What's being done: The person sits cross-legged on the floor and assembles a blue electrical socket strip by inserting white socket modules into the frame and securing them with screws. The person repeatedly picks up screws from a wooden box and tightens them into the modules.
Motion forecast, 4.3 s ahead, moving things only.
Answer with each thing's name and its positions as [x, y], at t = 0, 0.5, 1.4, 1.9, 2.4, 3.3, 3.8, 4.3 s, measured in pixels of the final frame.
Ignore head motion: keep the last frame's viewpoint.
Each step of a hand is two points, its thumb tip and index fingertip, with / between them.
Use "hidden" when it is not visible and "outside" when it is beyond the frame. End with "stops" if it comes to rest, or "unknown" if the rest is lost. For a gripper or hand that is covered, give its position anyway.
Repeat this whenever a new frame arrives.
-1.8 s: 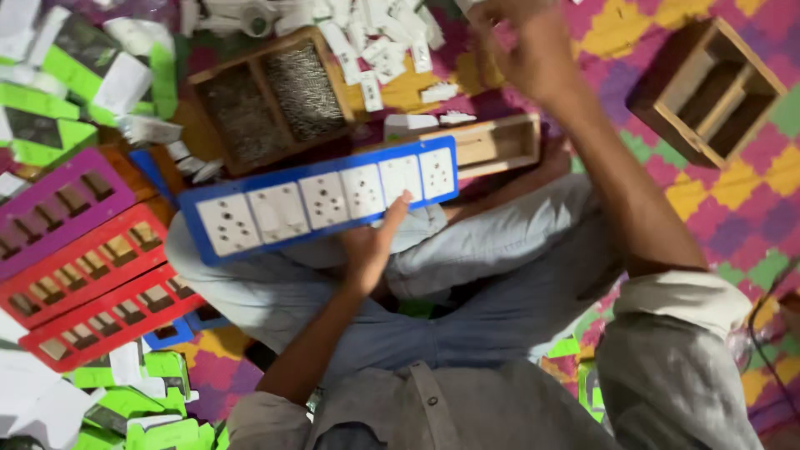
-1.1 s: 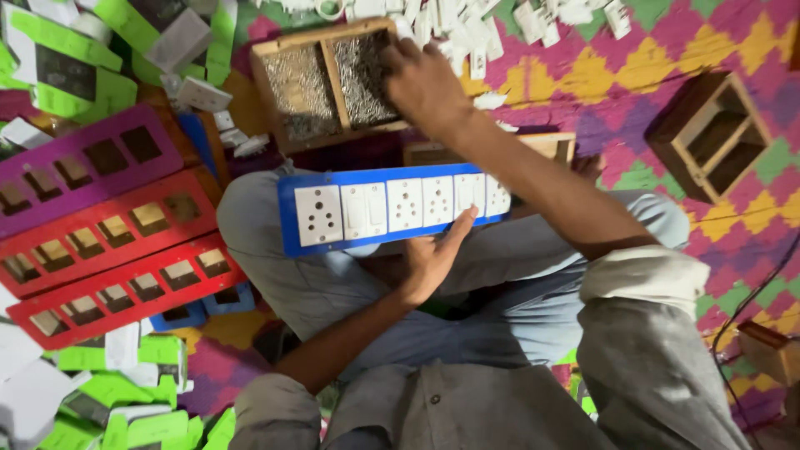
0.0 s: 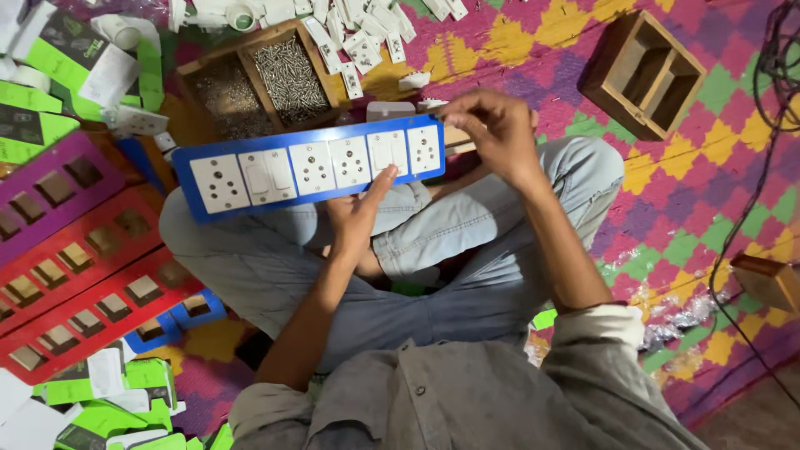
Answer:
blue socket strip with white modules: [312, 166] [305, 171] [306, 180] [315, 164] [338, 162] [325, 176] [359, 207] [374, 200]
small metal screw: [439, 117] [422, 139] hidden hidden hidden hidden hidden hidden
left hand: [391, 173]/[382, 159] [383, 179]/[370, 166] [385, 181]/[376, 167] [377, 181]/[373, 177] [427, 196]/[434, 136] [268, 123]/[324, 105] [310, 152]/[353, 141] [329, 133]/[372, 116]
right hand: [449, 116]/[446, 108] [431, 140]/[431, 135] [421, 140]/[425, 136] [438, 125]/[455, 123] [436, 131]/[460, 128] [538, 34]/[543, 37] unknown

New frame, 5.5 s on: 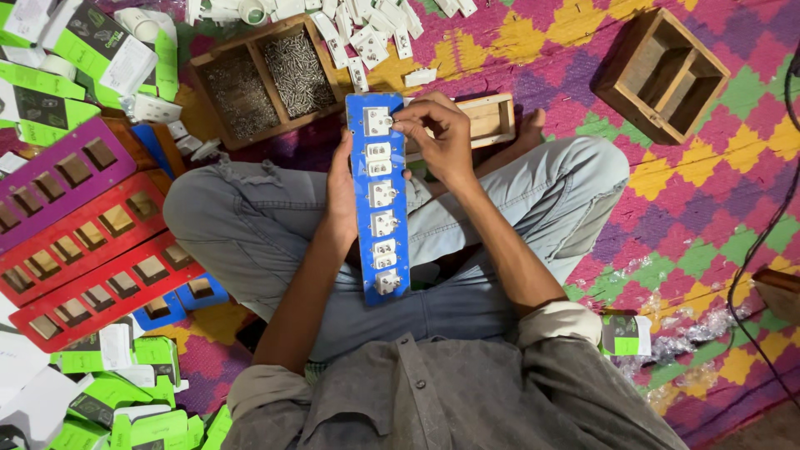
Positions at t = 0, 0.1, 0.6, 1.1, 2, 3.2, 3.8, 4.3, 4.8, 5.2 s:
right hand: [398, 124]/[399, 115] [397, 125]/[400, 117] [390, 150]/[385, 108] [391, 136]/[384, 114] [395, 126]/[393, 117] stops

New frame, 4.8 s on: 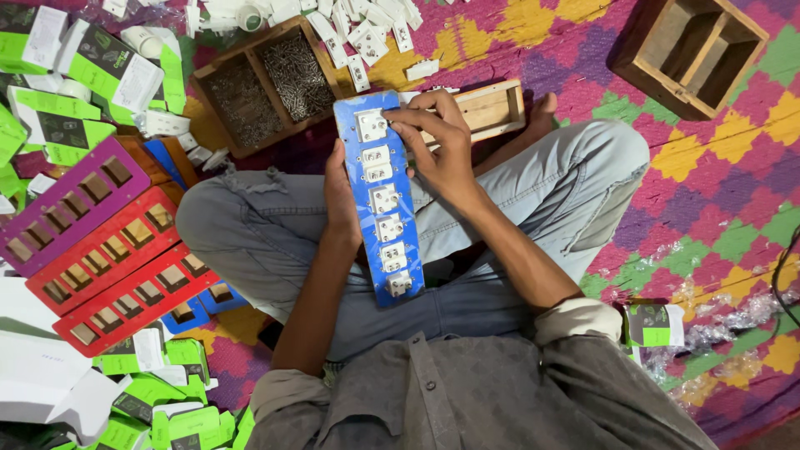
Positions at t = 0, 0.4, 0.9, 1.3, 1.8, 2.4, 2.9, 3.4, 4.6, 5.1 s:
right hand: [397, 126]/[392, 112] [399, 127]/[397, 114] [400, 131]/[405, 121] [398, 137]/[409, 123] [397, 140]/[396, 126] [398, 136]/[401, 120] [397, 133]/[398, 122] [397, 134]/[396, 118] [414, 128]/[404, 120] [404, 124]/[406, 119]

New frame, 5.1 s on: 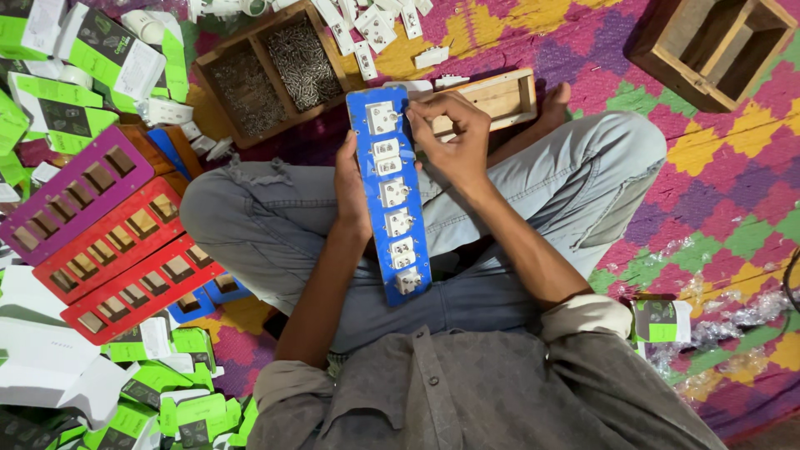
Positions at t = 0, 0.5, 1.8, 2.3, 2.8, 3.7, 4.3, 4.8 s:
left hand: [350, 131]/[396, 128] [348, 132]/[394, 129] [348, 132]/[393, 122] [345, 132]/[393, 122] [343, 134]/[390, 125] [333, 130]/[383, 117] [323, 128]/[376, 108] [325, 131]/[379, 117]
right hand: [412, 114]/[414, 108] [408, 120]/[410, 101] [407, 116]/[406, 105] [406, 118]/[408, 107] [402, 118]/[403, 105] [399, 132]/[395, 105] [392, 136]/[385, 117] [391, 136]/[389, 121]

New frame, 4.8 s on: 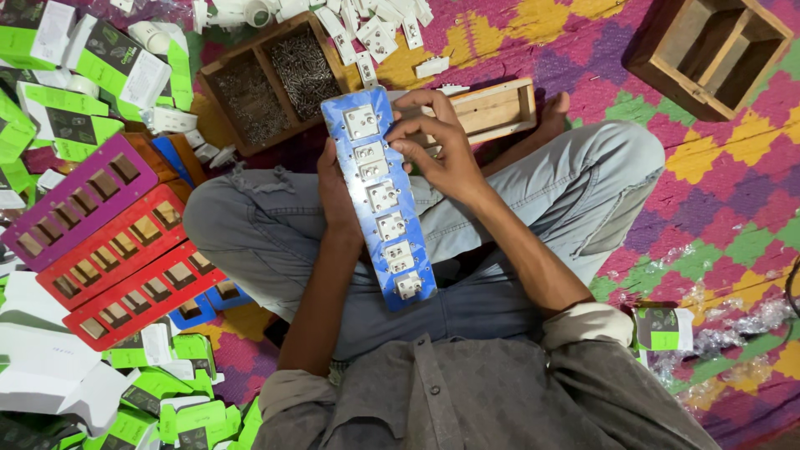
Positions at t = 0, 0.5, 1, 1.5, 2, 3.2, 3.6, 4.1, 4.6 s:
blue socket strip with white modules: [380, 199] [379, 199] [377, 199] [409, 184] [404, 189] [414, 195] [427, 188] [436, 179] [443, 177]
left hand: [327, 138]/[380, 124] [326, 138]/[379, 126] [324, 143]/[371, 133] [380, 144]/[370, 122] [378, 132]/[354, 110] [397, 135]/[367, 115] [411, 117]/[378, 99] [428, 108]/[381, 87] [434, 106]/[394, 86]
right hand: [392, 144]/[390, 129] [393, 142]/[386, 118] [390, 142]/[390, 125] [396, 137]/[388, 121] [396, 138]/[380, 120] [513, 42]/[522, 28] [425, 58]/[417, 38] [342, 75]/[331, 67] [339, 61]/[334, 58]

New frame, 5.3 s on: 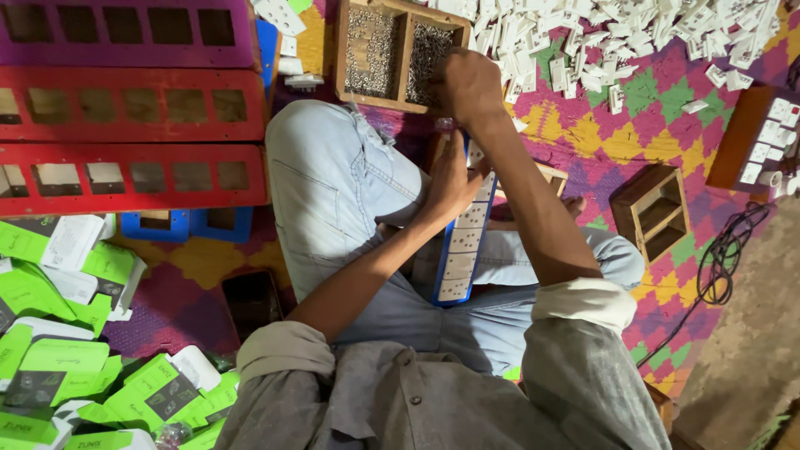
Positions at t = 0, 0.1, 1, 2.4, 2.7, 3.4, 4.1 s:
blue socket strip with white modules: [466, 219] [465, 219] [464, 217] [449, 219] stops
left hand: [492, 158]/[464, 122] [493, 158]/[461, 120] [489, 154]/[466, 119] [465, 159]/[451, 137] stops
right hand: [435, 91]/[441, 83] [435, 89]/[445, 83] [454, 73]/[460, 69] [484, 167]/[484, 162] [479, 165]/[482, 159] [472, 163]/[471, 159] [474, 165]/[474, 158]

